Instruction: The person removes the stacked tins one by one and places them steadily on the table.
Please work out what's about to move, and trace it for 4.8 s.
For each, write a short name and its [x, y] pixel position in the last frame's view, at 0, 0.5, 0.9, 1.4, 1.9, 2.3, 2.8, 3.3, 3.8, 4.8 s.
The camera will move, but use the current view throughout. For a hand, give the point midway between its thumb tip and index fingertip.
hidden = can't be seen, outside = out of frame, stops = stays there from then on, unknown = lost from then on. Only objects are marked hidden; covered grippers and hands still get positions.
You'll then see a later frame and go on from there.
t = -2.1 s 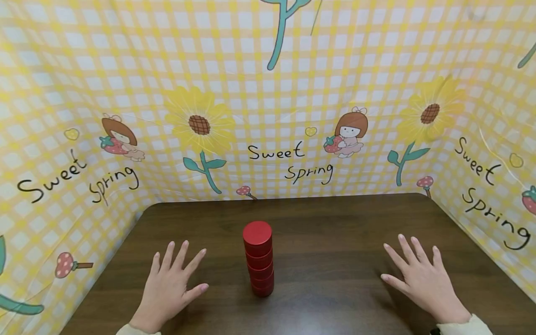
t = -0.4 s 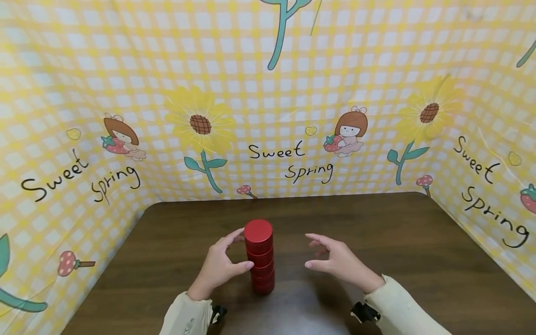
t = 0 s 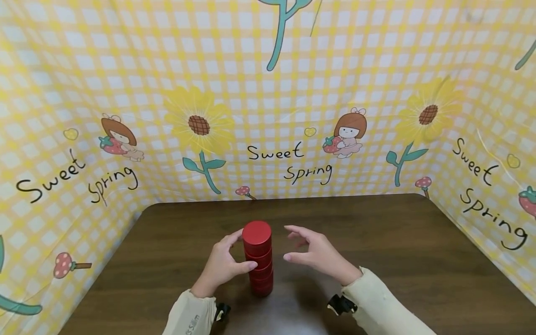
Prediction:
red round tin: [257, 238] [257, 238] [257, 238] [257, 239] [258, 238] [261, 238] [271, 234] [290, 230] [304, 231] [322, 249]
right hand: [275, 240] [256, 234] [248, 233] [246, 233] [247, 233] [250, 232] [260, 230] [279, 227] [292, 227] [310, 244]

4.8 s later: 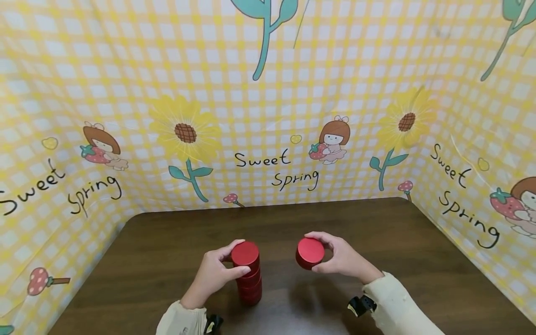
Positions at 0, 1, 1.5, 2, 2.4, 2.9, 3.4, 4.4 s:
red round tin: [310, 253] [311, 267] [311, 270] [309, 274] [309, 276] [308, 278] [308, 279] [306, 283]
right hand: [298, 249] [299, 264] [299, 268] [299, 273] [299, 277] [298, 278] [297, 279] [297, 283]

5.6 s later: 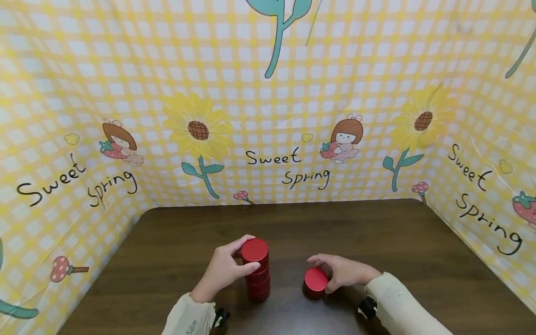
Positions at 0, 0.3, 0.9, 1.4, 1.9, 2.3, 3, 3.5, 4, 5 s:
red round tin: [255, 255] [255, 255] [255, 255] [255, 255] [255, 255] [255, 255] [256, 255] [261, 253] [269, 252] [290, 253]
left hand: [251, 249] [249, 250] [244, 252] [246, 255] [248, 260] stops
right hand: [306, 274] [304, 266] [292, 252] [272, 246] [252, 247] [245, 251] [245, 253] [251, 251] [259, 251] [279, 251]

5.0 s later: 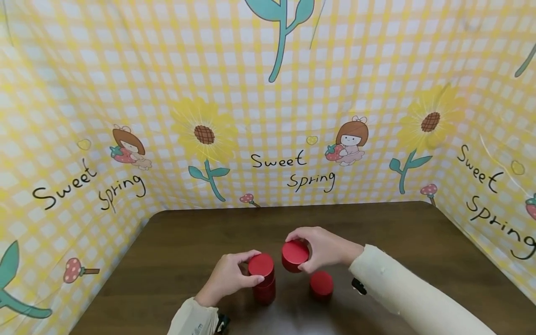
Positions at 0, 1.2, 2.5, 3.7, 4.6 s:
red round tin: [295, 256] [331, 259] [351, 265] [349, 281] [349, 284]
right hand: [284, 254] [320, 257] [339, 264] [338, 279] [339, 281]

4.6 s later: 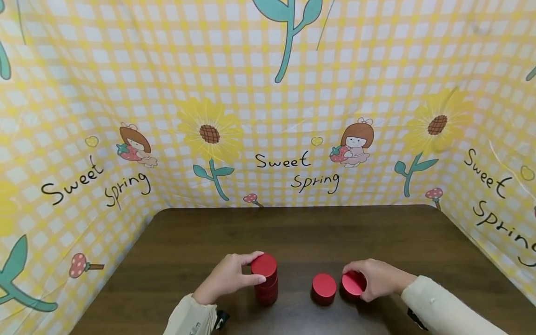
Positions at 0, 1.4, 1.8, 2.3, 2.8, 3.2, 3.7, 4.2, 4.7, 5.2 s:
red round tin: [265, 270] [265, 270] [265, 270] [265, 270] [266, 270] [265, 270] [270, 270] [277, 266] [283, 270] [295, 274]
left hand: [257, 263] [255, 265] [255, 271] [259, 276] stops
right hand: [342, 283] [306, 248] [287, 251] [265, 261] [256, 264] [256, 265] [259, 266] [266, 262] [272, 265] [285, 269]

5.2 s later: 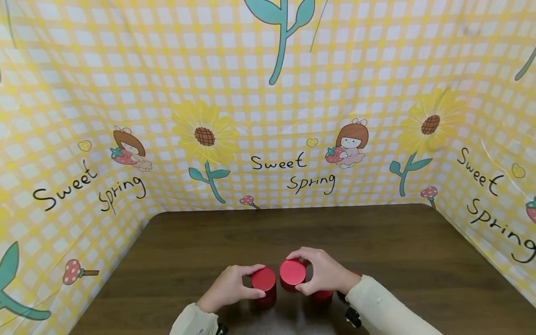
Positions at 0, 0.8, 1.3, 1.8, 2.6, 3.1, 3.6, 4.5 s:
red round tin: [292, 275] [322, 273] [339, 273] [358, 275] [379, 276] [383, 277] [381, 279] [375, 281]
right hand: [282, 271] [311, 270] [327, 270] [346, 271] [366, 273] [371, 274] [369, 276] [363, 277]

